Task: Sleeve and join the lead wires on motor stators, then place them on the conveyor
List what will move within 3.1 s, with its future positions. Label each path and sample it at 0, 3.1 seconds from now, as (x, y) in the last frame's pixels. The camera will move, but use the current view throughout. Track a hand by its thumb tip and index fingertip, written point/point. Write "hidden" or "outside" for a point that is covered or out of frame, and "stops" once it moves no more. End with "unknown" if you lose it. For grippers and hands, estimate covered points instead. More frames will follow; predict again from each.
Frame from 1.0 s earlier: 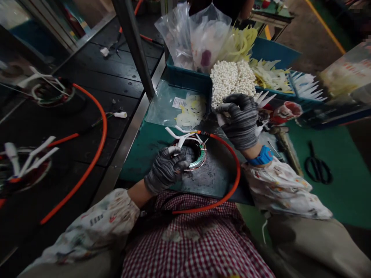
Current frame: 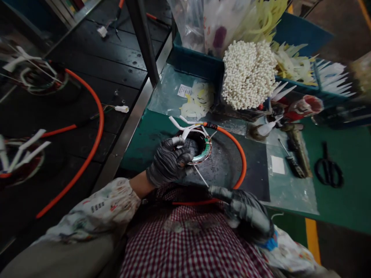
motor stator with orange cable: (196, 146) (200, 164)
white cable tie: (201, 176) (203, 199)
left hand: (192, 165)/(190, 158) (193, 171)/(199, 153)
right hand: (235, 202)/(207, 200) (205, 189)/(203, 176)

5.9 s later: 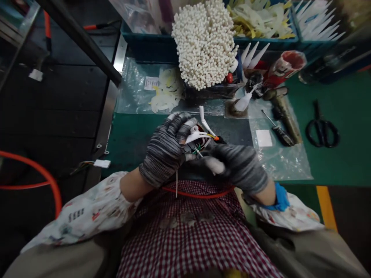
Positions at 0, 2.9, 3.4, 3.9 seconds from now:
motor stator with orange cable: (198, 141) (7, 139) stops
right hand: (205, 154)/(209, 151) (162, 142)/(169, 137) (194, 137)/(193, 135) (208, 165)/(202, 159)

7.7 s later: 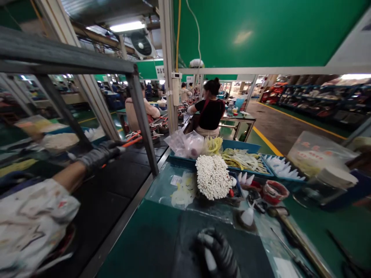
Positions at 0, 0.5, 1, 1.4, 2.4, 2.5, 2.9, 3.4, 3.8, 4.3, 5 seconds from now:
motor stator with orange cable: hidden (145, 156) (140, 162) (137, 165) (175, 228) (182, 240) (179, 247) (181, 246) (186, 248) (183, 248) (190, 251)
right hand: (206, 239)/(198, 237) (205, 246)/(194, 242) (209, 246)/(198, 238) (206, 247)/(195, 241) (226, 245)/(222, 228) (222, 244)/(212, 227) (192, 247)/(179, 242) (207, 266)/(195, 243) (216, 273)/(207, 257) outside/(218, 273) (217, 256)/(216, 254)

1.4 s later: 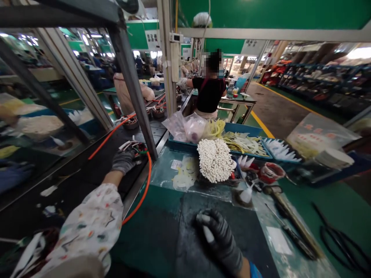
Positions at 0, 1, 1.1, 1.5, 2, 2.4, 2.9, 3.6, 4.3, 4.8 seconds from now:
motor stator with orange cable: (133, 152) (178, 210) (185, 220) (183, 226) (185, 226) (190, 227) (187, 227) (195, 230) (186, 224) (181, 220)
right hand: (208, 224)/(198, 221) (227, 222)/(223, 208) (223, 222)/(214, 208) (195, 226)/(183, 222) (211, 241)/(199, 224) (218, 245)/(211, 234) (221, 253)/(220, 245) (221, 234)/(220, 232) (205, 221)/(210, 220) (214, 222)/(202, 203)

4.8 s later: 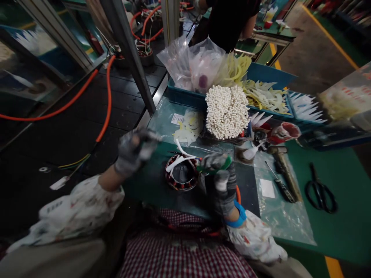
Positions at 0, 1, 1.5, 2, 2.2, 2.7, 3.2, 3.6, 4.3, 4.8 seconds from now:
motor stator with orange cable: (181, 171) (186, 173) (181, 171) (180, 171) (181, 173) (190, 182) (191, 182) (201, 184) (203, 183) (205, 182)
left hand: (158, 143)/(163, 145) (182, 182)/(192, 172) (181, 190)/(194, 186) (169, 202)/(179, 202) (162, 164)/(166, 149) (184, 204)/(191, 167) (185, 201)/(192, 168) (196, 197)/(207, 167) (204, 196)/(199, 167) (202, 195)/(207, 167)
right hand: (217, 175)/(206, 158) (238, 154)/(217, 151) (195, 182)/(193, 173) (181, 183)/(173, 178) (176, 186)/(171, 179) (184, 201)/(177, 195) (182, 206)/(175, 199) (200, 187)/(208, 165) (205, 193)/(204, 173) (209, 194)/(204, 184)

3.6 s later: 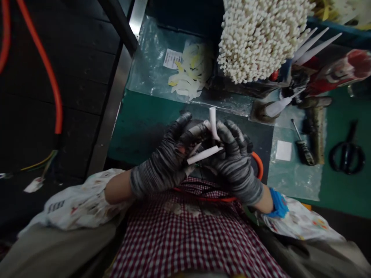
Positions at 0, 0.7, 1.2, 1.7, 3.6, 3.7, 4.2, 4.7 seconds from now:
motor stator with orange cable: (203, 148) (206, 146) (209, 144) (187, 133) (185, 126) (182, 126) (181, 127) (182, 129)
white cable tie: hidden hidden hidden hidden (192, 159) (185, 148) (186, 150) (187, 152)
left hand: (197, 162)/(212, 126) (206, 160)/(201, 127) (204, 159)/(212, 126) (186, 146)/(190, 107) (186, 147)/(182, 142) (186, 148)/(182, 142) (186, 146)/(187, 141) (186, 147)/(183, 143)
right hand: (202, 151)/(214, 123) (208, 156)/(208, 135) (213, 157)/(207, 147) (194, 143)/(187, 138) (202, 177)/(194, 170) (192, 164)/(188, 156) (188, 129)/(182, 130) (184, 148)/(183, 147)

